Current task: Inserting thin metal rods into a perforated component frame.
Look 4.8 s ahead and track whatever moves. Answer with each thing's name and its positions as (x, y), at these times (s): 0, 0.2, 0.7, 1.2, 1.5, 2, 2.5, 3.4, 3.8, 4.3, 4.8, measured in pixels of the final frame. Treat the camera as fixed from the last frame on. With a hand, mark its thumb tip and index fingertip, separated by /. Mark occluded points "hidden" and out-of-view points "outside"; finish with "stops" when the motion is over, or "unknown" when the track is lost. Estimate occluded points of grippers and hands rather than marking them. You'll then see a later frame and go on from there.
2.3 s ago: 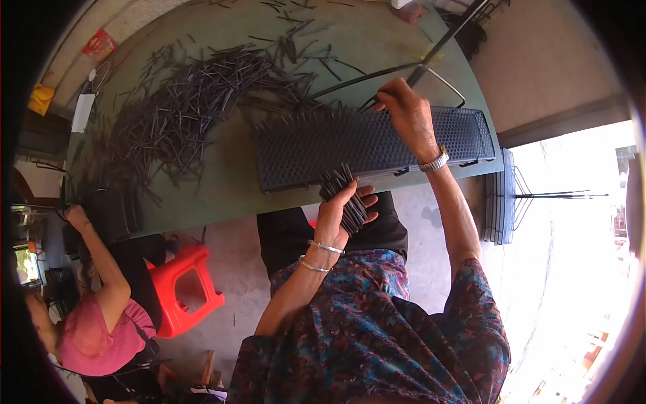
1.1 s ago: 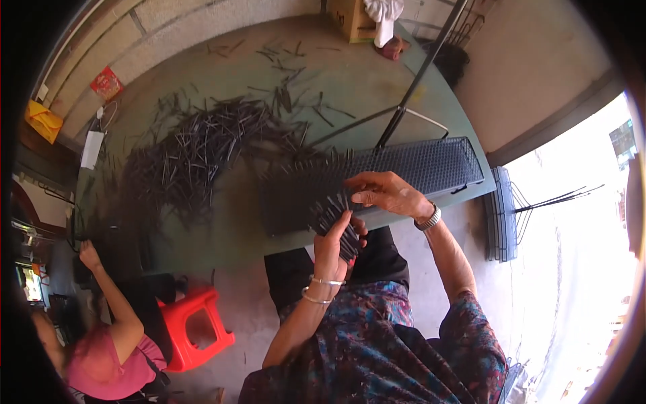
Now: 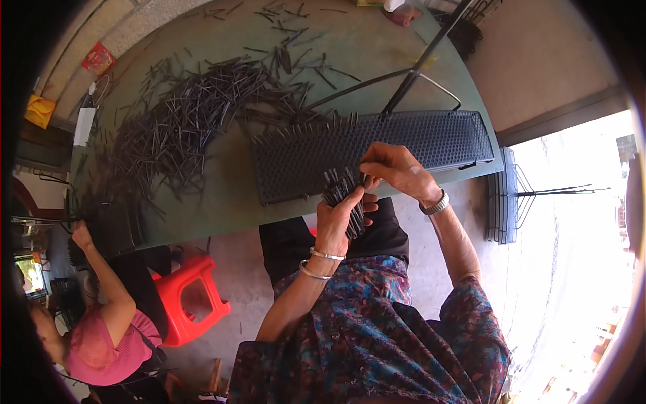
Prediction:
few thin dark rods: (364, 178) (364, 178) (380, 111) (372, 110) (371, 110) (369, 110) (369, 111) stops
right hand: (365, 166)/(364, 167) (368, 165)/(365, 165) (396, 102)/(393, 101) (387, 97)/(385, 97) (385, 95)/(384, 96) (379, 99)/(380, 98) (377, 102)/(378, 100) (375, 101)/(375, 100) (374, 106)/(374, 105) stops

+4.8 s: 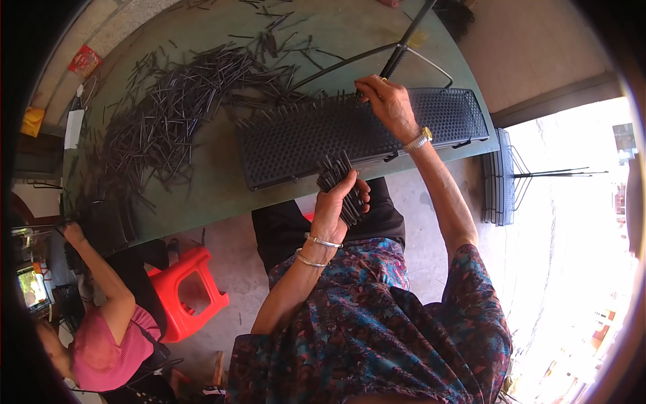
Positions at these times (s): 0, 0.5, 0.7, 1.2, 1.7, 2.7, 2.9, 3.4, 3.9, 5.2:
few thin dark rods: hidden hidden hidden hidden (359, 156) (376, 90) (376, 91) (379, 91) (379, 87) (369, 94)
left hand: (351, 172)/(357, 175) (350, 171)/(357, 172) (352, 168)/(360, 170) (359, 164)/(364, 166) stops
right hand: (365, 89)/(361, 84) (369, 87)/(367, 80) (370, 91)/(371, 85) (358, 148)/(352, 144) (363, 144)/(357, 143) (392, 78)/(391, 75) (393, 79)/(393, 75) (392, 83)/(391, 78) (391, 80)/(388, 75) (374, 88)/(372, 84)

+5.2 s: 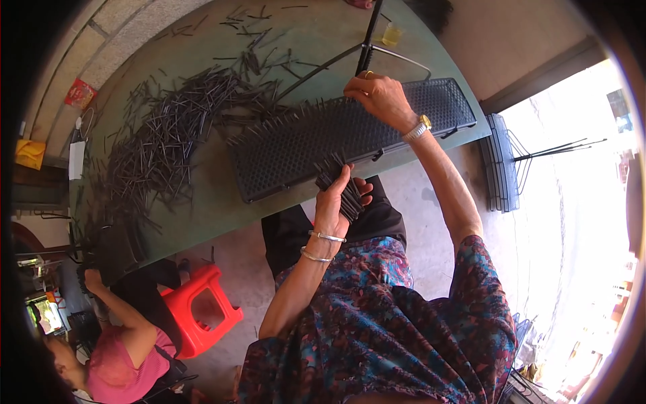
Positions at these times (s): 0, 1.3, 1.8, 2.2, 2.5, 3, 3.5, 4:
bundle of thin dark rods: (338, 187) (341, 177) (349, 183) (348, 184) (348, 184) (347, 178) stops
few thin dark rods: hidden (355, 153) (373, 90) (368, 88) (363, 90) hidden hidden hidden
left hand: (344, 168)/(352, 166) (352, 158)/(358, 158) (352, 165)/(361, 163) (354, 168)/(362, 167) (353, 168)/(360, 168) (357, 160)/(363, 160) (361, 160)/(365, 160) (365, 158)/(371, 158)
right hand: (352, 91)/(350, 88) (353, 143)/(351, 142) (388, 83)/(386, 80) (380, 81)/(377, 78) (372, 85)/(368, 80) (376, 88)/(379, 85) (365, 139)/(361, 140) (369, 141)/(365, 142)

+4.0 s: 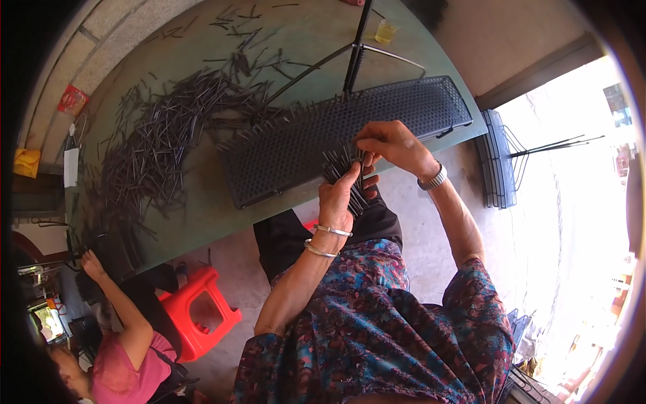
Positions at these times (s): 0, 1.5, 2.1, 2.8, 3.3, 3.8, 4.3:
few thin dark rods: (360, 156) (373, 85) hidden hidden hidden hidden hidden
few thin dark rods: hidden hidden (363, 153) (383, 84) (377, 86) (376, 83) hidden
right hand: (362, 143)/(358, 144) (378, 83)/(376, 76) (362, 141)/(359, 142) (399, 74)/(396, 71) (384, 79)/(382, 76) (383, 82)/(378, 77) (365, 125)/(365, 127)

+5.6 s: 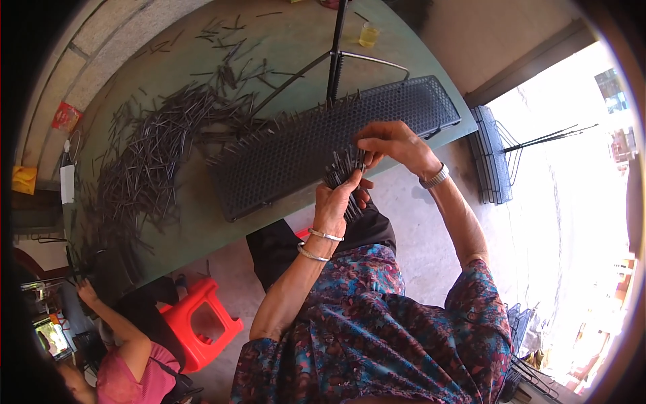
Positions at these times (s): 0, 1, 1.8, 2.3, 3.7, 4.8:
few thin dark rods: (361, 158) (374, 86) stops
left hand: (359, 170)/(363, 173) (353, 172)/(360, 173) (353, 172)/(363, 171) (352, 173)/(359, 171) (348, 171)/(357, 173) (343, 177)/(351, 177)
right hand: (363, 141)/(358, 142) (387, 73)/(384, 71) (385, 71)/(382, 72) (385, 71)/(381, 70) (373, 82)/(371, 81) (380, 80)/(377, 77)

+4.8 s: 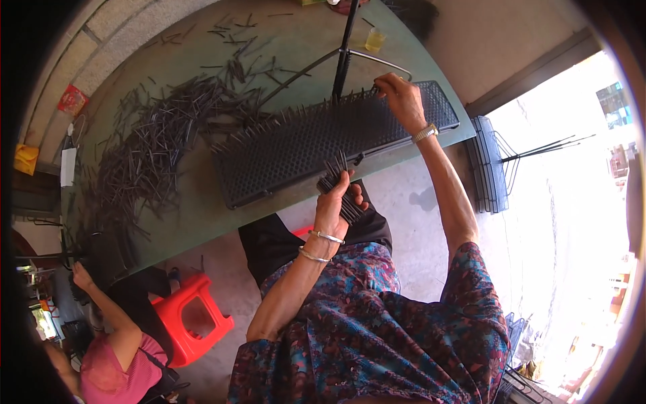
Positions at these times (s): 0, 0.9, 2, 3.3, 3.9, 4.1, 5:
bundle of thin dark rods: (340, 189) (337, 188) (343, 184) (317, 185) (318, 205) (332, 197) (336, 195)
black perforated frame with handle: (337, 137) (337, 137) (337, 137) (335, 141) (316, 152) stops
left hand: (343, 172)/(351, 173) (342, 170)/(351, 170) (348, 167)/(356, 169) (320, 164)/(328, 164) (319, 185)/(327, 186) (344, 176)/(352, 178) (355, 179)/(359, 182)
right hand: (383, 82)/(380, 79) (380, 81)/(380, 80) (403, 79)/(406, 81) (432, 89)/(440, 92) (413, 109)/(425, 100) (354, 156)/(349, 153) (363, 153)/(360, 155)

